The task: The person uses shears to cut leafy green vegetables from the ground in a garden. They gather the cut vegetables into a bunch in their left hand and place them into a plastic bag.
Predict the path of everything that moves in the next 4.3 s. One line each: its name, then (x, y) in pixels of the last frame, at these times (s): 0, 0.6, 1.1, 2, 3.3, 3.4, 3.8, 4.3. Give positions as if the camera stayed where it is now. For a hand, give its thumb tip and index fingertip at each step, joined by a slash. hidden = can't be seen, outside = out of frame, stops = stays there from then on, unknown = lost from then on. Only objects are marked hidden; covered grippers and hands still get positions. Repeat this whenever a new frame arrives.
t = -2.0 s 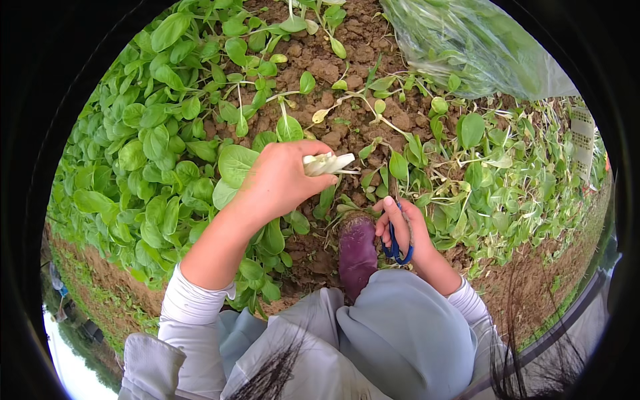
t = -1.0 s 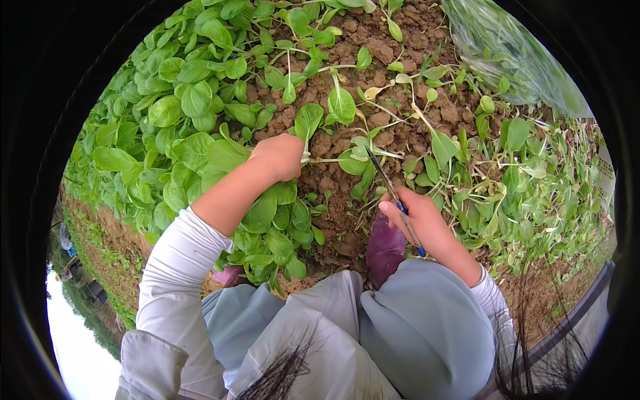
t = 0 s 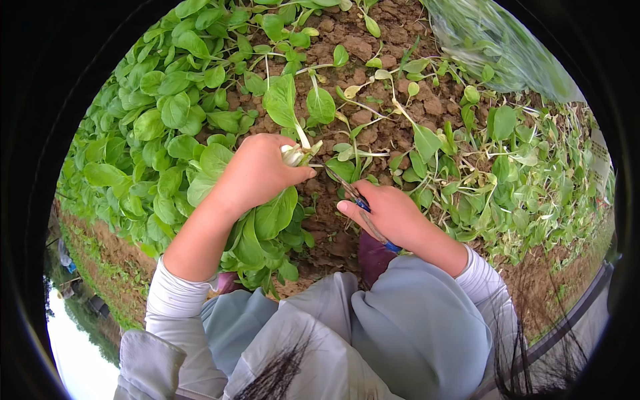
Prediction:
blue-handled shears: (360, 202) (364, 192) (394, 144) (368, 67) (495, 123) (500, 137) (446, 117) (427, 133)
bunch of leafy greens: (262, 185) (245, 170) (295, 177) (306, 151) (298, 144) (296, 150) (324, 157) (342, 152)
left hand: (308, 175)/(290, 161) (312, 170)/(304, 155) (337, 169)/(331, 148) (330, 80)/(334, 80) (253, 103)/(269, 94) (246, 115)/(263, 97) (283, 110)/(294, 102) (308, 112)/(315, 115)
right hand: (341, 208)/(361, 200) (347, 199)/(368, 196) (366, 146)/(374, 149) (334, 84)/(348, 75) (461, 133)/(478, 120) (471, 147)/(486, 134) (422, 133)/(443, 123) (360, 142)/(399, 130)

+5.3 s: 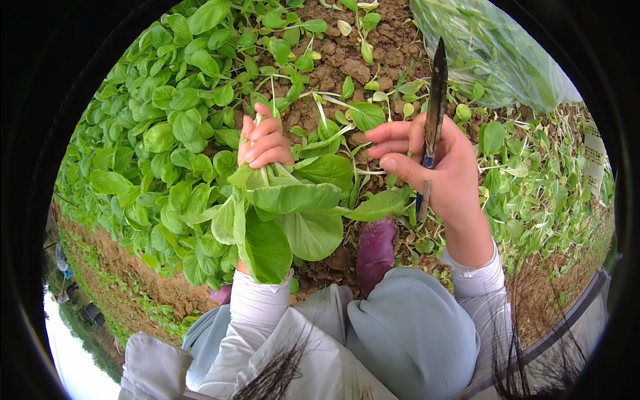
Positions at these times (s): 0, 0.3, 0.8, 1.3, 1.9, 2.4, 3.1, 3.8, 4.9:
blue-handled shears: (431, 145) (378, 180) (387, 150) (429, 141) (396, 131) (369, 133) (560, 78) hidden (526, 104)
bunch of leafy greens: (285, 198) (291, 196) (289, 186) (282, 193) (306, 182) (344, 124) (537, 70) (526, 2) hidden
left hand: (247, 117)/(257, 105) (265, 112)/(277, 102) (251, 119)/(260, 108) (223, 118)/(233, 102) (275, 118)/(280, 105) (336, 71)/(325, 54) (237, 118)/(244, 109) (220, 155)/(225, 147) (266, 176)/(267, 171)
right hand: (382, 166)/(418, 149) (340, 183)/(378, 165) (354, 166)/(384, 150) (393, 168)/(414, 147) (377, 138)/(384, 119) (339, 120)/(351, 83) (538, 68)/(540, 50) unknown

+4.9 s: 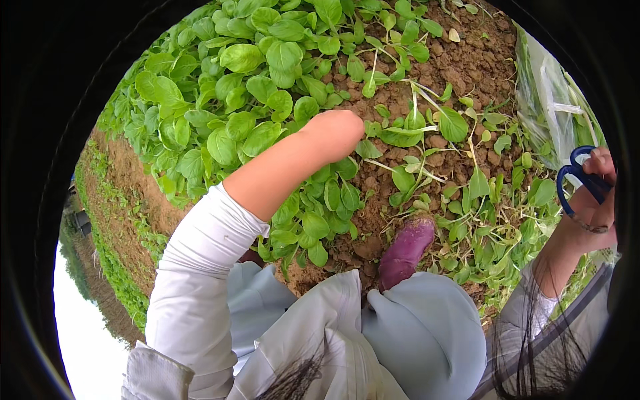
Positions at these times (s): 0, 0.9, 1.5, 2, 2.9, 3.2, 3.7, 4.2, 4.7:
blue-handled shears: (592, 182) (401, 174) (415, 177) (419, 176) (414, 189) (410, 199) (408, 195) (418, 191) (411, 195)
bunch of leafy greens: hidden (309, 140) (354, 169) (351, 151) (303, 162) (306, 143) (346, 153) (356, 156) (359, 164)
left hand: (336, 143)/(337, 138) (314, 134)/(312, 141) (379, 134)/(384, 150) (345, 110)/(357, 117) (318, 164)/(306, 161) (328, 130)/(332, 135) (373, 140)/(372, 145) (383, 148)/(383, 149) (378, 178)/(368, 172)
right hand: (587, 161)/(592, 143) (376, 182)/(381, 173) (398, 175)/(397, 184) (411, 172)/(399, 180) (398, 190)/(396, 185) (391, 201)/(393, 192) (391, 198)/(397, 193) (401, 193)/(397, 197) (395, 194)/(399, 200)

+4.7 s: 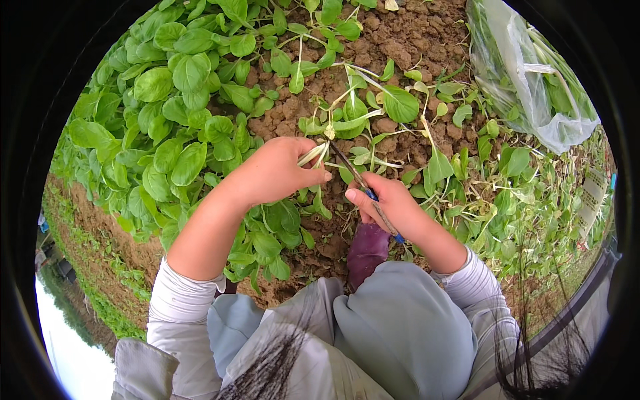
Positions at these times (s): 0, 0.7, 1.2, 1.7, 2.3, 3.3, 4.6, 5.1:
blue-handled shears: (367, 190) (368, 186) (356, 201) (358, 197) (352, 200) (351, 205) (345, 208) (346, 197)
bunch of leafy greens: (300, 168) (266, 167) (294, 172) (256, 154) (266, 199) (266, 187) (238, 172) (275, 183)
left hand: (323, 179)/(312, 175) (253, 122)/(264, 126) (277, 134)/(289, 134) (281, 147)/(269, 147) (291, 178)/(265, 184) (295, 161)/(300, 169) (260, 152)/(269, 157) (309, 162)/(298, 168)
right hand: (347, 193)/(355, 197) (356, 186)/(349, 199) (333, 209)/(342, 193) (339, 204)/(346, 194) (333, 208)/(345, 195) (331, 212)/(338, 211) (327, 214)/(330, 212) (328, 197)/(331, 206)

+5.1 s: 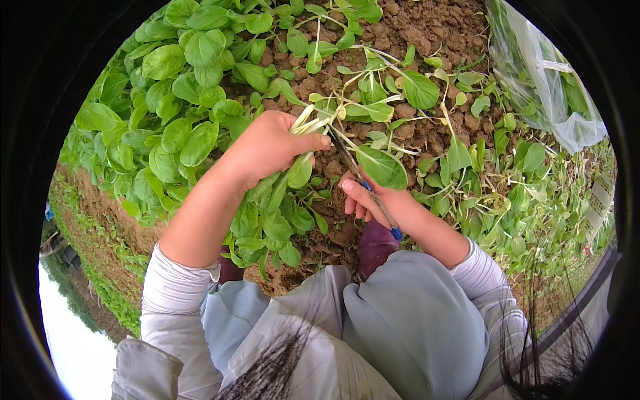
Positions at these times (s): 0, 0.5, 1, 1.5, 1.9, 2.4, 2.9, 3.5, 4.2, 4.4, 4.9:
blue-handled shears: (362, 182) (386, 163) (381, 166) (379, 176) (360, 193) (368, 179) (414, 169) (419, 157) (387, 173) (397, 154) (394, 151)
bunch of leafy greens: (290, 165) (268, 157) (254, 171) (238, 171) (247, 174) (303, 186) (326, 165) (318, 178) (315, 158) (314, 148) (280, 161)
left hand: (327, 144)/(315, 150) (274, 154)/(266, 149) (252, 170)/(250, 164) (248, 168)/(236, 163) (279, 137)/(282, 135) (337, 149)/(335, 151) (318, 125)/(323, 130) (307, 125)/(318, 131) (288, 119)/(299, 120) (283, 117)/(294, 119) (255, 107)/(255, 121)
right hand: (344, 182)/(346, 191) (374, 154)/(362, 170) (368, 163)/(359, 175) (363, 175)/(358, 183) (337, 198)/(344, 199) (352, 176)/(356, 195) (378, 167)/(397, 165) (384, 164)/(395, 155) (349, 169)/(360, 157) (360, 151)/(378, 155) (355, 155)/(374, 148)

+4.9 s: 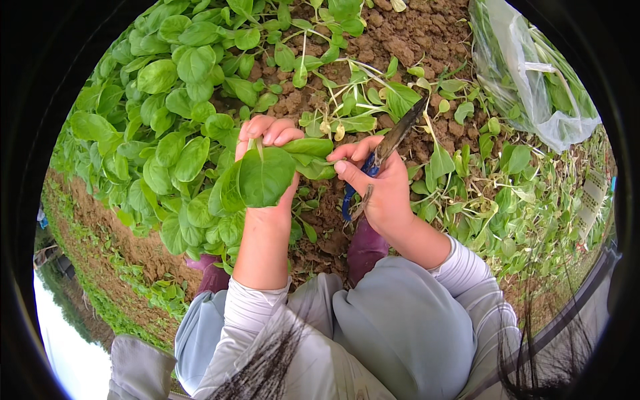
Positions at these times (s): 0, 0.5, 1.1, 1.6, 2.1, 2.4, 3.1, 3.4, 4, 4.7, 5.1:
blue-handled shears: (376, 160) (387, 151) (389, 150) (396, 137) (392, 146) (344, 173) (367, 158) (350, 167) (375, 178) (358, 186) (348, 202)
bunch of leafy greens: (268, 172) (306, 188) (319, 178) (319, 180) (250, 187) (269, 184) (227, 196) (278, 183) (191, 190) (207, 202) (191, 217)
left hand: (244, 121)/(244, 134) (261, 125)/(273, 151) (312, 136)/(317, 130) (308, 133)/(317, 124) (233, 138)/(236, 136) (244, 136)/(251, 133) (194, 146)/(196, 153) (223, 136)/(236, 154) (202, 159)/(191, 176) (217, 196)/(209, 192) (200, 203)/(192, 207)
right hand: (339, 165)/(356, 158) (349, 161)/(371, 147) (348, 164)/(375, 143) (368, 141)/(383, 130) (350, 159)/(370, 148) (299, 185)/(314, 163) (323, 176)/(346, 160) (309, 187)/(335, 173) (357, 186)/(369, 174) (342, 193)/(352, 180) (326, 214)/(335, 208)

